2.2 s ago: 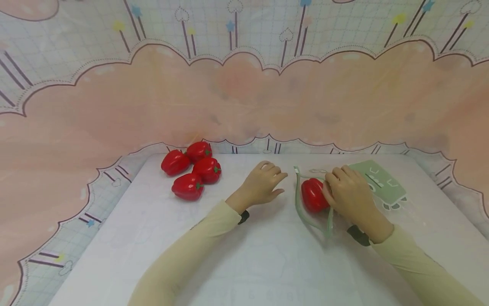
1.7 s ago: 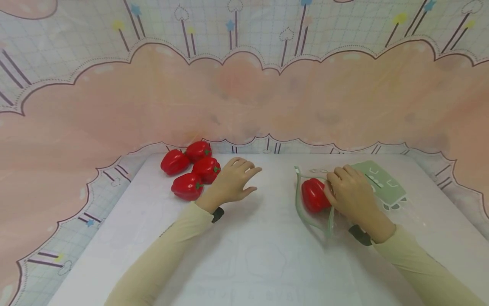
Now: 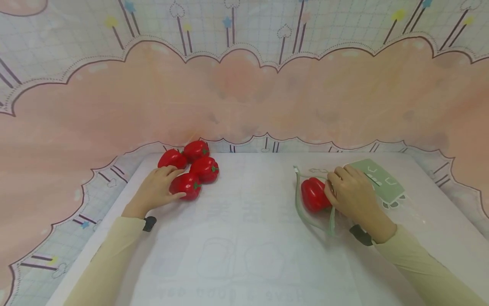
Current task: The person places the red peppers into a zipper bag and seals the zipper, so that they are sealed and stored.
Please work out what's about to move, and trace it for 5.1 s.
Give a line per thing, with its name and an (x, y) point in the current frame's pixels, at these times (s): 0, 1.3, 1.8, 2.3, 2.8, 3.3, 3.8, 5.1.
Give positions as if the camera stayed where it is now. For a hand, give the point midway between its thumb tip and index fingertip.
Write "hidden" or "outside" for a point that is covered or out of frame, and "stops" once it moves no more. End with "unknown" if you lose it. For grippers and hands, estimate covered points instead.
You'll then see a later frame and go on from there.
red pepper: (186, 186) (187, 186) (190, 187) (199, 187) (210, 188) (227, 188) (248, 190) (287, 194)
left hand: (179, 184) (176, 186) (180, 187) (187, 189) (198, 190) (215, 188) (237, 189) (277, 191)

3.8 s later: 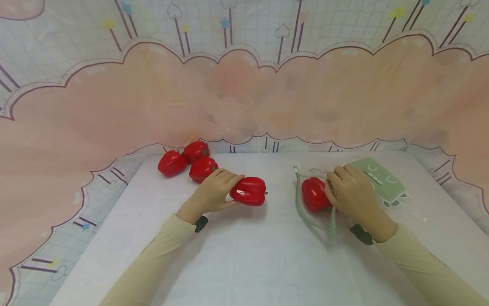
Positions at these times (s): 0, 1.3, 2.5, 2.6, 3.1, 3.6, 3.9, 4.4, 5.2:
red pepper: (248, 191) (287, 195) (308, 195) (309, 196) (313, 198) (316, 200) stops
red pepper: (316, 195) (316, 195) (324, 187) (324, 186) (325, 185) stops
left hand: (237, 190) (277, 192) (297, 192) (299, 193) (301, 195) (304, 194) (304, 187) (299, 183) (274, 182)

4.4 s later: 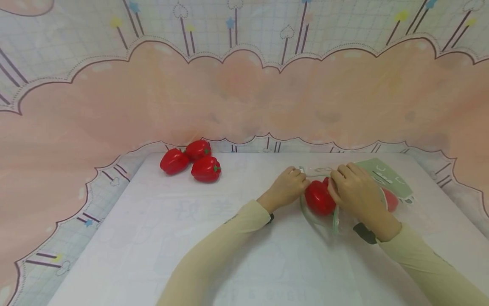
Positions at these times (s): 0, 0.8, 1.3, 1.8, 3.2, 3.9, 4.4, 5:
left hand: (301, 183) (276, 181) (243, 170) (218, 167) (195, 169) (194, 170) (199, 170) (202, 172)

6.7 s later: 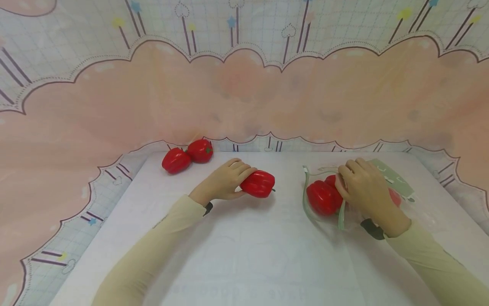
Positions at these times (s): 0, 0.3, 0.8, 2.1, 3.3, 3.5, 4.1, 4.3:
red pepper: (258, 184) (269, 187) (289, 192) (311, 199) (324, 198) (325, 197) (327, 195) (329, 195)
left hand: (246, 183) (257, 186) (278, 190) (299, 195) (307, 188) stops

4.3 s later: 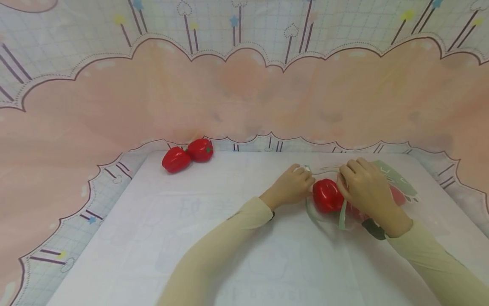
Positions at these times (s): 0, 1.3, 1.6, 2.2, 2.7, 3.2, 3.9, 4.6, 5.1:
left hand: (307, 186) (261, 165) (242, 158) (204, 148) (185, 149) (171, 151) (167, 157) (167, 160) (170, 162)

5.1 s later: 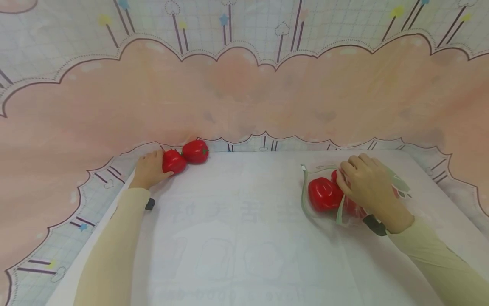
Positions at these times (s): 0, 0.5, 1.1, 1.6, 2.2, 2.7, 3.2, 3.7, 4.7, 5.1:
red pepper: (173, 162) (174, 163) (175, 164) (189, 165) (210, 168) (230, 176) (249, 183) (268, 189) (298, 193) (302, 195)
left hand: (163, 164) (163, 165) (165, 165) (178, 165) (200, 168) (220, 176) (239, 182) (258, 187) (287, 190) (292, 191)

